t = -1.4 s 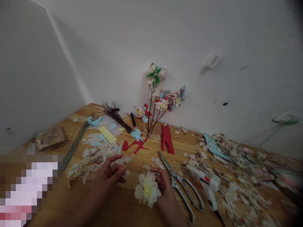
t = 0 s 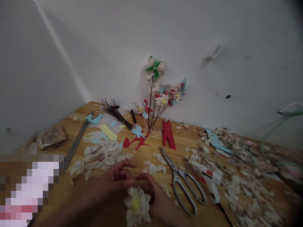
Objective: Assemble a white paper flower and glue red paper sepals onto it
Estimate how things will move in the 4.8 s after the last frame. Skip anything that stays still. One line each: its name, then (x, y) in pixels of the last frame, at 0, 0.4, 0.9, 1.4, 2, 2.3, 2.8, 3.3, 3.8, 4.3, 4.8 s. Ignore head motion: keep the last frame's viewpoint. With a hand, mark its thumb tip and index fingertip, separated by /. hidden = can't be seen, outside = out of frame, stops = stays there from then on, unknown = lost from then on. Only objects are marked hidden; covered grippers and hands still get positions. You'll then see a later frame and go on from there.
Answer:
white paper flower with yellow center: (137, 204) (143, 198) (146, 177) (151, 171) (153, 178) (150, 182) (150, 183) (150, 183) (153, 178) (156, 176) (155, 171)
left hand: (134, 180)/(135, 167) (135, 179)/(135, 168) (134, 171)/(133, 165) (136, 174)/(132, 168) (133, 170)/(127, 163) (134, 170)/(126, 162) (133, 170)/(128, 160) (133, 172)/(128, 157) (133, 171)/(127, 158) (134, 170)/(127, 159) (138, 176)/(130, 166)
right hand: (133, 214)/(136, 182) (139, 215)/(140, 177) (142, 187)/(152, 165) (153, 178)/(158, 167) (154, 180)/(167, 165) (153, 182)/(164, 166) (153, 184)/(163, 167) (154, 184)/(162, 167) (153, 185)/(165, 164) (151, 182)/(170, 160) (149, 173)/(162, 162)

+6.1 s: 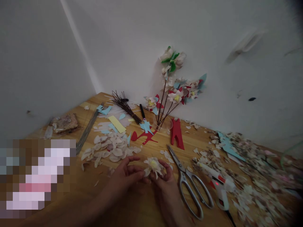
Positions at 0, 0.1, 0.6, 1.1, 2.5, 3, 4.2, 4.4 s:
white paper flower with yellow center: (154, 167) (154, 167) (152, 168) (153, 169) (154, 175) (152, 173) (149, 181) (149, 181)
left hand: (146, 172)/(139, 159) (146, 173)/(140, 159) (146, 173)/(140, 156) (145, 173)/(139, 155) (141, 166)/(141, 161) (149, 179)/(134, 152) (145, 178)/(134, 149) (144, 179)/(133, 149)
right hand: (151, 172)/(159, 161) (151, 172)/(159, 161) (149, 174)/(159, 161) (147, 176)/(160, 162) (155, 179)/(168, 162) (151, 183)/(154, 164) (147, 187)/(162, 162) (147, 186)/(161, 162)

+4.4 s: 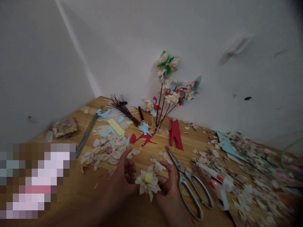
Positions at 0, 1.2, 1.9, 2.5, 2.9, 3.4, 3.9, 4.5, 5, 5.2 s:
white paper flower with yellow center: (148, 183) (147, 188) (148, 198) (150, 191) (155, 180) (156, 178) (156, 173) (153, 173) (155, 175) (152, 179)
left hand: (143, 181)/(132, 151) (145, 190)/(135, 161) (144, 195)/(135, 166) (149, 194)/(138, 158) (141, 180)/(140, 157) (140, 180)/(141, 160) (142, 175)/(139, 159) (146, 184)/(142, 164) (146, 181)/(141, 164) (141, 173)/(139, 161)
right hand: (145, 188)/(160, 163) (145, 192)/(162, 170) (144, 198)/(163, 168) (152, 192)/(170, 168) (159, 183)/(177, 167) (159, 182)/(175, 165) (161, 178)/(172, 160) (155, 179)/(168, 160) (154, 177)/(167, 158) (151, 179)/(164, 159)

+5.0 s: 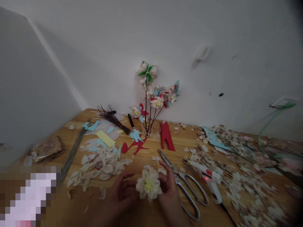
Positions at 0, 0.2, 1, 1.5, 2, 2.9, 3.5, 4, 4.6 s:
white paper flower with yellow center: (149, 184) (146, 189) (144, 192) (139, 202) (140, 198) (138, 188) (131, 187) (133, 204) (135, 210)
left hand: (139, 193)/(134, 174) (133, 185)/(131, 172) (132, 182)/(126, 172) (133, 182)/(130, 173) (131, 177)/(131, 175) (130, 175)/(130, 173) (128, 175)/(126, 170) (132, 192)/(135, 181) (137, 198)/(141, 181)
right hand: (148, 186)/(159, 163) (145, 189)/(156, 164) (142, 190)/(150, 167) (137, 205)/(143, 172) (140, 200)/(146, 171) (147, 184)/(150, 173) (176, 165)/(179, 170) (176, 149)/(180, 161) (118, 154)/(118, 145)

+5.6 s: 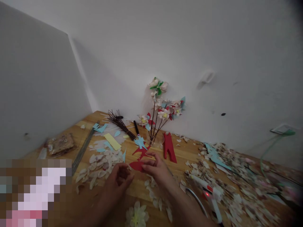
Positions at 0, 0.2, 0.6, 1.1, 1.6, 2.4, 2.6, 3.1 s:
red paper sepal: (137, 166) (134, 174) stops
left hand: (134, 173)/(129, 169) (135, 173)/(131, 171) (135, 175)/(134, 171) (135, 174)/(133, 170) (135, 175)/(134, 168) (135, 175)/(134, 167) (135, 175)/(134, 168) (136, 175)/(133, 175)
right hand: (142, 166)/(146, 156) (140, 173)/(146, 160) (142, 177)/(144, 162) (141, 173)/(142, 162) (142, 173)/(144, 162) (142, 172)/(143, 161) (142, 172)/(143, 162) (141, 174)/(142, 163)

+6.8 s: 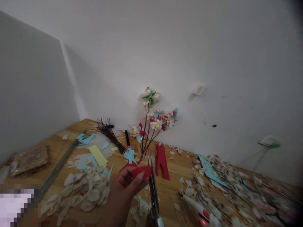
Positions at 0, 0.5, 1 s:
red paper sepal: (142, 172) (140, 171) (144, 177)
left hand: (144, 172)/(142, 172) (144, 170)/(141, 171) (149, 176)/(146, 176)

